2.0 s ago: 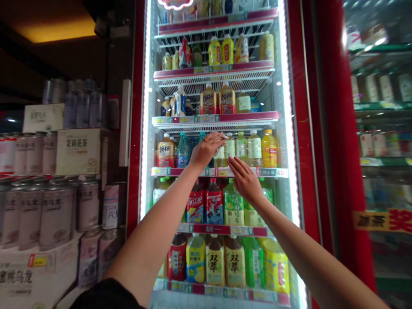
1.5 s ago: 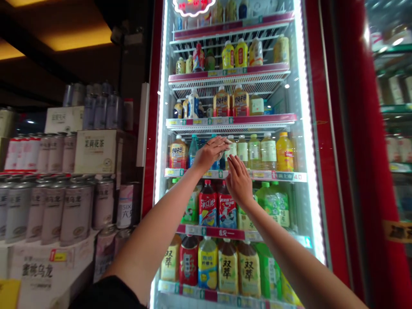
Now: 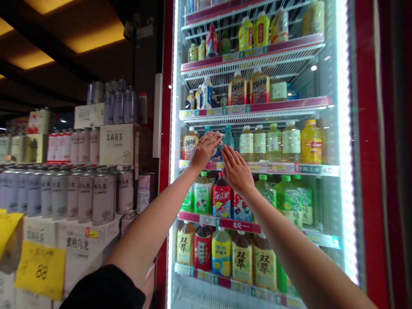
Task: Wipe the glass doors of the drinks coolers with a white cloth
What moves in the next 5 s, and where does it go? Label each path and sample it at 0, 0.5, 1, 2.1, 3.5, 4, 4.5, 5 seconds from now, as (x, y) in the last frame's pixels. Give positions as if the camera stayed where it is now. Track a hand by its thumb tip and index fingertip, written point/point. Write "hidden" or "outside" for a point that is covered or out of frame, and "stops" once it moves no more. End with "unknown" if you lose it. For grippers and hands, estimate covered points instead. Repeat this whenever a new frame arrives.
white cleaning cloth: (218, 138) (216, 139) (210, 139) (209, 134) (179, 132) (172, 131) (173, 138) (173, 145)
left hand: (214, 146)/(223, 137) (212, 146)/(221, 137) (207, 146)/(216, 136) (207, 140)/(215, 130) (180, 137)/(183, 127) (174, 137)/(176, 125) (176, 146)/(179, 133) (173, 155)/(178, 139)
right hand: (224, 166)/(221, 148) (223, 166)/(222, 149) (222, 168)/(217, 151) (222, 169)/(217, 153) (214, 170)/(210, 154) (203, 168)/(201, 152) stops

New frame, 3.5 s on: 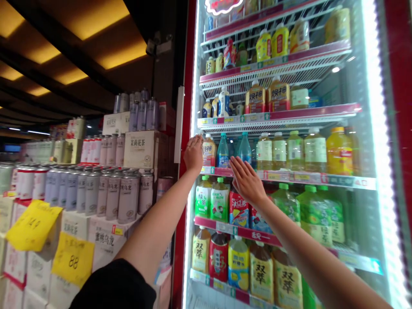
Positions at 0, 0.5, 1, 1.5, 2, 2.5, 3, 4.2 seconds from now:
white cleaning cloth: (199, 139) (192, 138) (193, 144) (193, 151) (190, 152) (196, 154) hidden (198, 152)
left hand: (200, 144)/(203, 134) (193, 143)/(195, 132) (196, 152)/(198, 139) (193, 160)/(197, 145) (191, 162)/(193, 146) (195, 164)/(200, 148) (198, 167)/(205, 150) (198, 160)/(204, 147)
right hand: (233, 176)/(231, 160) (222, 174)/(222, 159) (221, 174)/(222, 158) (221, 174)/(223, 159) (221, 174)/(224, 159) (221, 174)/(222, 158) stops

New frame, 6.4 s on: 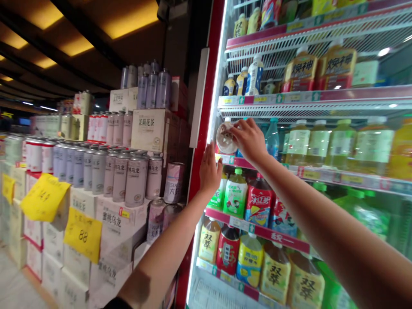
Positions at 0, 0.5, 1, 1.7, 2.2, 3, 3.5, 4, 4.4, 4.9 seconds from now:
white cleaning cloth: (226, 138) (229, 146) (231, 146) (241, 145) (237, 156) (238, 144) (245, 145) (252, 152) (249, 149) (252, 145)
left hand: (221, 158)/(211, 141) (220, 164)/(219, 148) (219, 166)/(220, 149) stops
right hand: (231, 133)/(225, 133) (232, 154)/(225, 147) (233, 156)/(221, 149) (244, 152)/(232, 143) (239, 167)/(227, 159) (237, 154)/(229, 142) (247, 162)/(238, 144) (254, 166)/(245, 149) (251, 163)/(242, 146) (251, 160)/(245, 141)

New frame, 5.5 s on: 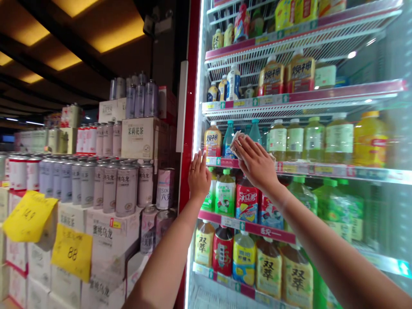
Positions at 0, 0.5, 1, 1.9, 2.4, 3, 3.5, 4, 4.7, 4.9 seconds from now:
white cleaning cloth: (239, 143) (247, 142) (247, 146) (252, 155) (250, 155) (254, 155) (266, 146) (278, 149) (278, 148) (271, 155)
left hand: (204, 169)/(205, 151) (204, 169)/(205, 151) (235, 177)/(238, 157) (242, 178)/(243, 160) stops
right hand: (240, 158)/(234, 140) (248, 158)/(243, 139) (247, 160)/(245, 141) (253, 170)/(248, 152) (252, 171)/(247, 153) (256, 173)/(252, 154) (263, 163)/(263, 142) (271, 164)/(275, 143) (274, 164)/(276, 142) (269, 172)/(264, 152)

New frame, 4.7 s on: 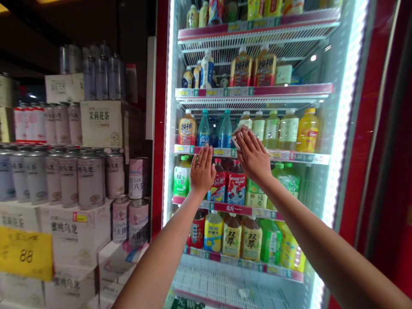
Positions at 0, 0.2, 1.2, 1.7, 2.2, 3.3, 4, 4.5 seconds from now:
white cleaning cloth: (240, 136) (234, 142) (250, 140) (253, 146) (249, 146) (258, 147) (264, 149) (267, 147)
right hand: (237, 151)/(238, 130) (233, 158)/(229, 139) (247, 155)/(245, 136) (253, 162)/(248, 143) (248, 160)/(244, 142) (256, 161)/(255, 143) (260, 165)/(257, 147) (262, 162)/(261, 144)

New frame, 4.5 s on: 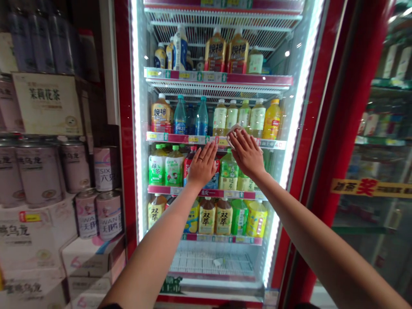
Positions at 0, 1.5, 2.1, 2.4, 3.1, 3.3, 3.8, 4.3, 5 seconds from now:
white cleaning cloth: (236, 135) (263, 136) (260, 137) (254, 135) (263, 136) (271, 138) (270, 139) (274, 136) (288, 139)
left hand: (213, 162)/(217, 146) (238, 165)/(242, 148) (237, 165)/(242, 149) (237, 166)/(242, 149) (253, 166)/(261, 148) (253, 169)/(261, 151) (254, 168)/(261, 151) (253, 168)/(261, 152) (265, 167)/(274, 149)
right hand: (232, 149)/(231, 131) (259, 152)/(261, 136) (257, 152)/(260, 134) (250, 150)/(252, 132) (260, 152)/(258, 134) (268, 154)/(269, 137) (268, 155)/(266, 138) (270, 154)/(271, 136) (283, 156)/(282, 139)

